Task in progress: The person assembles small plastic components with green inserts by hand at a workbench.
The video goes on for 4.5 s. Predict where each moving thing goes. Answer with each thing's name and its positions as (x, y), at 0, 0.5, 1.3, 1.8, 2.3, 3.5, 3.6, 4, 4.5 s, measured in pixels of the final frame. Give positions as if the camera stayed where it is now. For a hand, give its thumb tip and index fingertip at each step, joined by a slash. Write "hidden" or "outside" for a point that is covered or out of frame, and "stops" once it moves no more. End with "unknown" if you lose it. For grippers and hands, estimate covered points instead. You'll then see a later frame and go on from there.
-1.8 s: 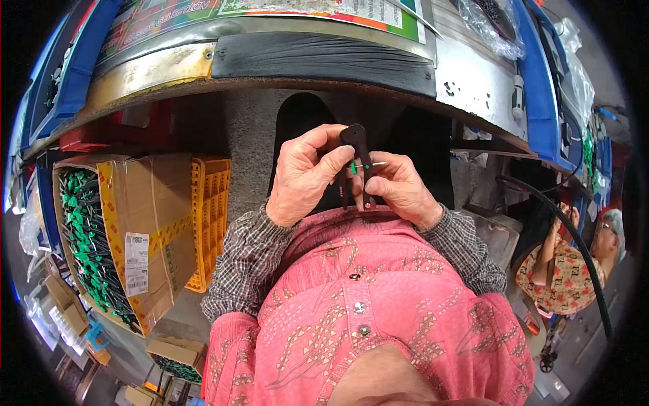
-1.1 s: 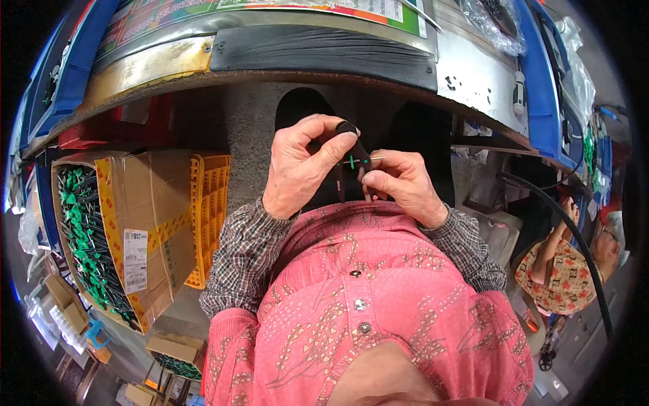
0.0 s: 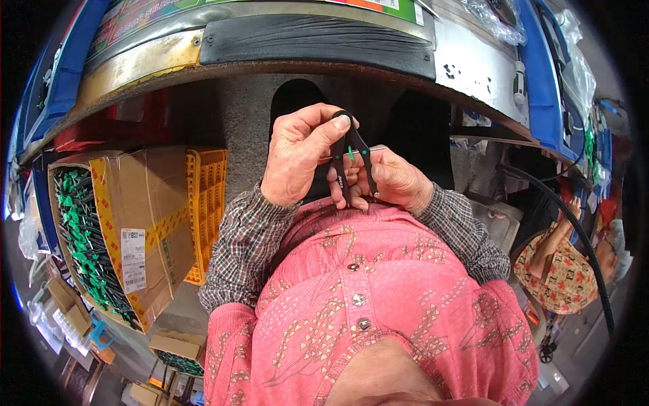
black two-legged compass with green wheel: (351, 153) (351, 154) (350, 154) (345, 151) (346, 152) (339, 147) (335, 148) (295, 138) hidden
left hand: (344, 118)/(354, 123) (345, 120)/(355, 125) (346, 120)/(355, 123) (339, 117)/(350, 121) (341, 117)/(352, 124) (329, 135)/(330, 127) (329, 135)/(330, 126) (288, 112)/(291, 107) unknown
right hand: (379, 165)/(330, 175) (371, 172)/(335, 177) (364, 180)/(338, 174) (350, 171)/(335, 167) (355, 158)/(330, 166) (347, 161)/(342, 164) (344, 162)/(344, 169) (351, 165)/(339, 162) (341, 162)/(334, 164)

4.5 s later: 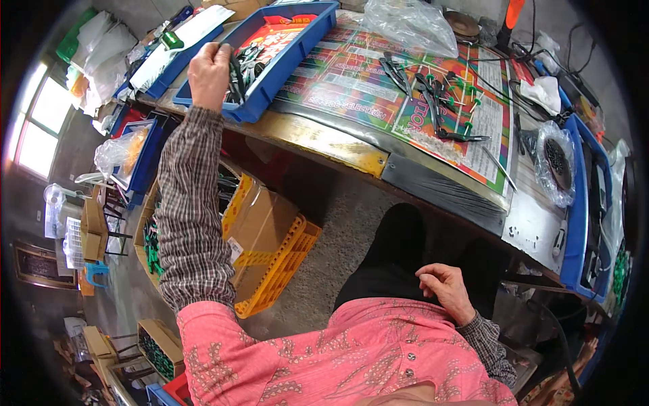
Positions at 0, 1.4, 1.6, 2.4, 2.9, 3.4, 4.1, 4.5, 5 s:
black compass leg with threaded rod and green wheel: (460, 137) (460, 137) (460, 137) (471, 139) (469, 137) (474, 226) (452, 251) (440, 253) (443, 273)
left hand: (228, 45)/(225, 50) (260, 45)/(258, 43) (314, 58)/(313, 55) (458, 143)/(459, 131) (456, 144)/(453, 135) (452, 238)/(453, 226) (450, 253)/(448, 237) (440, 253)/(442, 249) (448, 280)/(454, 267)
right hand: (424, 276)/(418, 276) (428, 275)/(423, 274) (425, 275)/(421, 273) (428, 276)/(423, 272) (433, 276)/(429, 271) (493, 253)/(508, 233) (470, 270)/(482, 260) (446, 289)/(459, 275) (447, 293)/(452, 279)

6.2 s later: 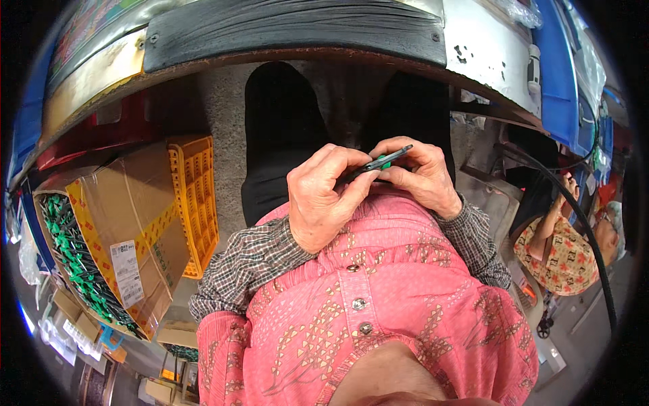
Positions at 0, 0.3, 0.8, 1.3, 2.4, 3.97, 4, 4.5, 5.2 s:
black compass leg with threaded rod and green wheel: (375, 163) (378, 160) (377, 154) (377, 155) (377, 154) (367, 158) (368, 159) (360, 154) (298, 131)
left hand: (367, 173)/(366, 161) (371, 166)/(369, 154) (369, 158)/(367, 146) (370, 157)/(367, 147) (369, 156)/(365, 145) (370, 163)/(367, 140) (371, 164)/(369, 140) (374, 163)/(371, 143) (326, 133)/(321, 117)
right hand: (381, 173)/(376, 157) (381, 166)/(376, 153) (382, 161)/(373, 152) (385, 161)/(382, 146) (387, 152)/(381, 149) (391, 150)/(387, 144) (390, 151)/(386, 145) (385, 160)/(387, 151) outside

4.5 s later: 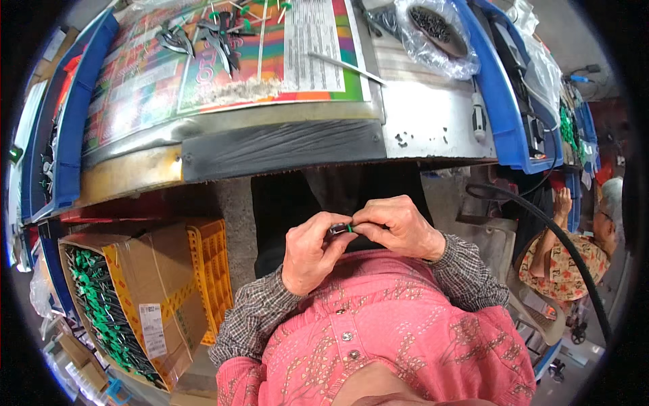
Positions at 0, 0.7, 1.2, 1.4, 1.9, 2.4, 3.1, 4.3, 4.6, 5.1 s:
black compass leg with threaded rod and green wheel: (340, 229) (293, 219) (287, 223) (284, 223) (297, 229) (312, 241) (329, 237) (338, 223) stops
single black compass leg: (369, 20) (363, 11) (368, 8) (368, 1) (402, 111) (398, 192) (399, 207) (400, 212) stops
left hand: (352, 235)/(347, 220) (312, 219)/(307, 207) (307, 222)/(302, 213) (308, 223)/(303, 214) (326, 231)/(320, 221) (346, 247)/(340, 231) (358, 242)/(350, 229) (364, 227)/(360, 218) stops
right hand: (359, 231)/(360, 224) (369, 13)/(381, 9) (372, 14)/(383, 13) (369, 9)/(379, 9) (402, 126)/(391, 121) (396, 207)/(389, 197) (390, 221)/(383, 214) (388, 222)/(385, 210) stops

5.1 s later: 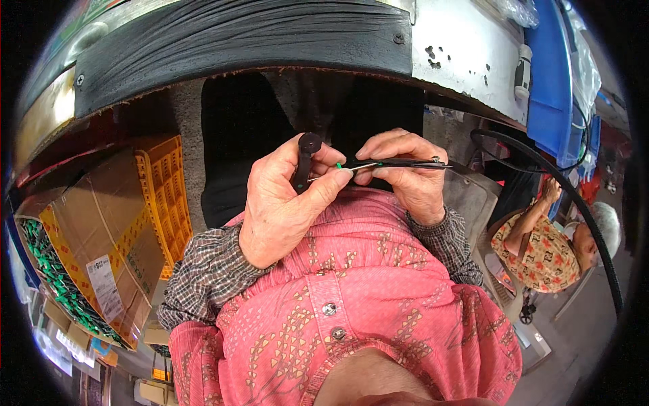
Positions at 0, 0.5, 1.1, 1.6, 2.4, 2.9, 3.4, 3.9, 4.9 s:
black compass leg with threaded rod and green wheel: (306, 162) (308, 167) (320, 178) (323, 183) (318, 171) (304, 162) (294, 163) (299, 177) (315, 185)
single black compass leg: (396, 163) (390, 165) (385, 157) (372, 153) (368, 171) (369, 152) (375, 173) (377, 158) (403, 165)
left hand: (344, 176)/(337, 162) (343, 181)/(336, 162) (340, 188)/(338, 167) (335, 188)/(339, 168) (335, 180)/(334, 158) (331, 172)/(328, 151) (328, 176)/(326, 152) (334, 194)/(330, 170) (346, 203)/(343, 180)
right hand: (373, 172)/(373, 154) (373, 173)/(370, 158) (373, 174)/(369, 163) (368, 171)/(360, 162) (378, 153)/(360, 135) (366, 156)/(351, 142) (376, 157)/(362, 137) (380, 168)/(372, 138) (391, 180)/(387, 163)

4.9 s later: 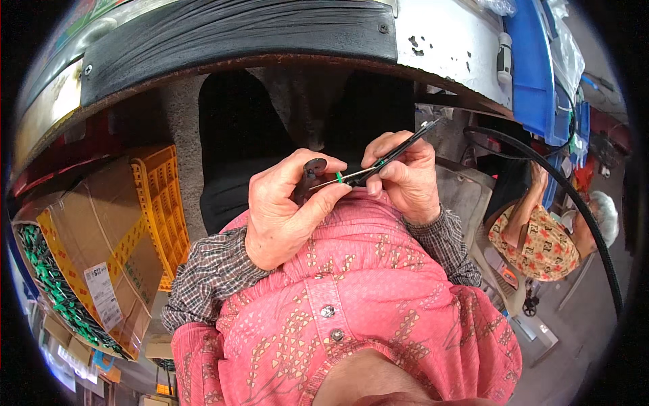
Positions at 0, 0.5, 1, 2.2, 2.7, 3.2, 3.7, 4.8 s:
black compass leg with threaded rod and green wheel: (309, 177) (307, 173) (315, 169) (335, 178) (334, 183) (333, 184) (332, 185) (328, 189)
single black compass leg: (393, 153) (389, 149) (388, 144) (386, 150) (383, 150) (378, 148) (369, 145) (352, 159)
left hand: (341, 192)/(337, 170) (337, 185)/(332, 162) (336, 176)/(332, 154) (341, 184)/(340, 162) (339, 185)/(338, 165) unknown
right hand: (383, 168)/(379, 152) (377, 163)/(373, 150) (373, 159)/(369, 146) (368, 164)/(365, 151) (365, 164)/(361, 152) (368, 161)/(361, 148) (364, 157)/(354, 153) (356, 156)/(345, 132)

